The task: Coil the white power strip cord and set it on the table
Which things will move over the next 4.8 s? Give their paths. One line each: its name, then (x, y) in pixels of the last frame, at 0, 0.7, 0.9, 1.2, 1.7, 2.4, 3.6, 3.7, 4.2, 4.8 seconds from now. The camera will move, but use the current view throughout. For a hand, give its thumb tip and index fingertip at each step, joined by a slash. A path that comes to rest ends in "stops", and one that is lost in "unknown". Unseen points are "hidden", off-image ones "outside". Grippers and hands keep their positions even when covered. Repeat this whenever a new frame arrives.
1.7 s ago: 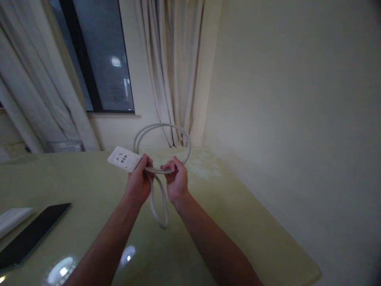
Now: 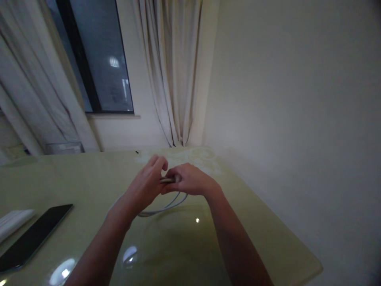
white power strip with cord: (175, 181) (210, 178) (214, 176) (217, 175) (221, 181) (220, 174) (187, 180) (184, 182) (177, 182) (177, 183)
left hand: (162, 180)/(165, 172) (184, 171)/(180, 172) (191, 176)/(186, 168) (193, 179)/(191, 173) (192, 180)/(185, 169) (167, 207)/(158, 217) (152, 196)/(152, 199) (149, 198)/(147, 199) (140, 193)/(140, 190) (132, 188)/(130, 194)
right hand: (158, 192)/(166, 183) (192, 169)/(195, 173) (202, 166)/(203, 170) (206, 170)/(209, 168) (201, 163)/(205, 161) (176, 203)/(181, 205) (157, 211)/(155, 208) (151, 219)/(150, 216) (181, 186)/(178, 182) (179, 187)/(181, 181)

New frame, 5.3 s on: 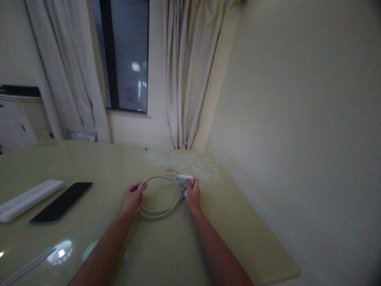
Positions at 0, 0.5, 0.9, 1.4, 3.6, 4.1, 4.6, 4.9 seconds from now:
white power strip with cord: (185, 180) (193, 180) (191, 181) (174, 176) (207, 169) (193, 182) (190, 184) (189, 185)
left hand: (149, 182)/(143, 183) (152, 183)/(147, 186) (151, 180)/(149, 185) (158, 185)/(156, 182) (99, 130)/(108, 136) (148, 142)/(152, 143) (170, 158)/(168, 162) (164, 150)/(167, 155)
right hand: (189, 179)/(188, 181) (201, 178)/(198, 181) (198, 180)/(196, 180) (170, 183)/(176, 170) (238, 145)/(235, 149) (194, 141)/(192, 147) (173, 153)/(177, 155) (176, 150)/(177, 151)

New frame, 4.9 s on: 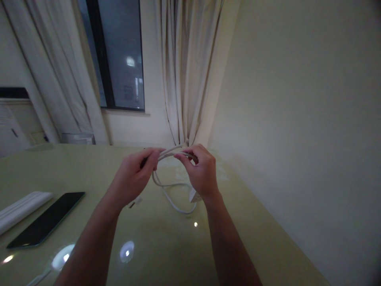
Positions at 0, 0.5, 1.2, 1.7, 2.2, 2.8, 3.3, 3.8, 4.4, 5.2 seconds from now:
white power strip with cord: (194, 195) (193, 203) (192, 207) (185, 200) (202, 206) (240, 200) (238, 182) (187, 187) (157, 202) (141, 237)
left hand: (162, 155)/(166, 159) (169, 156)/(162, 146) (165, 152)/(164, 174) (172, 153)/(186, 168) (176, 171)/(168, 184) (143, 149)/(143, 157) (116, 142)/(117, 147) (150, 152)/(154, 152) (166, 157)/(167, 155) (160, 152)/(155, 144)
right hand: (176, 154)/(179, 155) (167, 161)/(170, 162) (173, 155)/(174, 156) (182, 150)/(184, 153) (185, 157)/(188, 162) (212, 160)/(218, 171) (233, 140)/(234, 152) (196, 144)/(200, 163) (190, 148)/(190, 163) (170, 166)/(167, 176)

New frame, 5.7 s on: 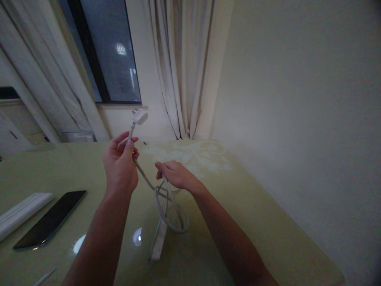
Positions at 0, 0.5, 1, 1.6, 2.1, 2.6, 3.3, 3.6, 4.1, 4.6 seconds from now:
white power strip with cord: (159, 239) (162, 244) (183, 228) (180, 206) (186, 210) (192, 195) (185, 173) (182, 177) (200, 193) (209, 194)
left hand: (137, 141)/(130, 134) (143, 140)/(138, 132) (163, 154)/(167, 153) (159, 175)/(160, 172) (155, 184)/(159, 175) (150, 160)/(139, 167) (174, 155)/(163, 156) (179, 162)/(173, 157) (166, 159)/(166, 160) (176, 169)/(177, 171)
right hand: (155, 164)/(158, 179) (144, 236)/(163, 217) (167, 221)/(168, 215) (172, 212)/(174, 210) (175, 187)/(171, 184) (166, 168)/(167, 161) (171, 159)/(178, 142) (173, 159)/(171, 154) (179, 154)/(179, 151) (181, 159)/(176, 159)

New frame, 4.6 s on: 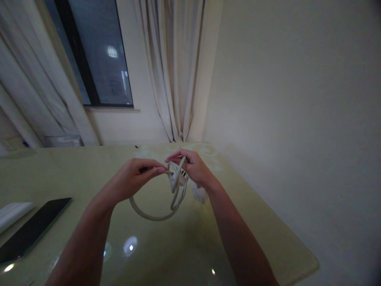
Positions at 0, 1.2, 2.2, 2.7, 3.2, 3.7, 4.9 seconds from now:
white power strip with cord: (199, 193) (178, 177) (164, 164) (200, 187) (198, 167) (186, 171) (134, 228)
left hand: (167, 171)/(168, 172) (171, 164)/(165, 170) (127, 150)/(127, 153) (51, 150)/(51, 148) (61, 137)/(61, 142) (154, 149)/(153, 154) (107, 138)/(110, 146)
right hand: (172, 161)/(167, 161) (171, 159)/(170, 162) (159, 167)/(163, 153) (187, 151)/(188, 159) (224, 131)/(220, 142) (218, 130)/(210, 145) (156, 176)/(158, 184)

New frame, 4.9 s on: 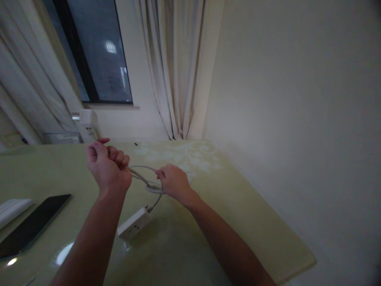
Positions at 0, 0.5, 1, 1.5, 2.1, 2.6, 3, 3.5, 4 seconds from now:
white power strip with cord: (134, 224) (121, 237) (140, 236) (268, 136) (243, 139) (238, 138) (228, 137) (196, 133) (188, 133)
left hand: (106, 135)/(108, 143) (95, 140)/(96, 146) (66, 142)/(68, 145) (51, 148)/(58, 148) (156, 182)/(143, 187) (134, 199)/(132, 196) (143, 198)/(136, 196) (149, 167)/(143, 168) (146, 152)/(144, 155)
right hand: (155, 173)/(158, 182) (130, 226)/(135, 208) (155, 207)/(154, 211) (240, 131)/(235, 133) (219, 133)/(212, 135) (215, 134)/(207, 136) (208, 134)/(200, 140) unknown

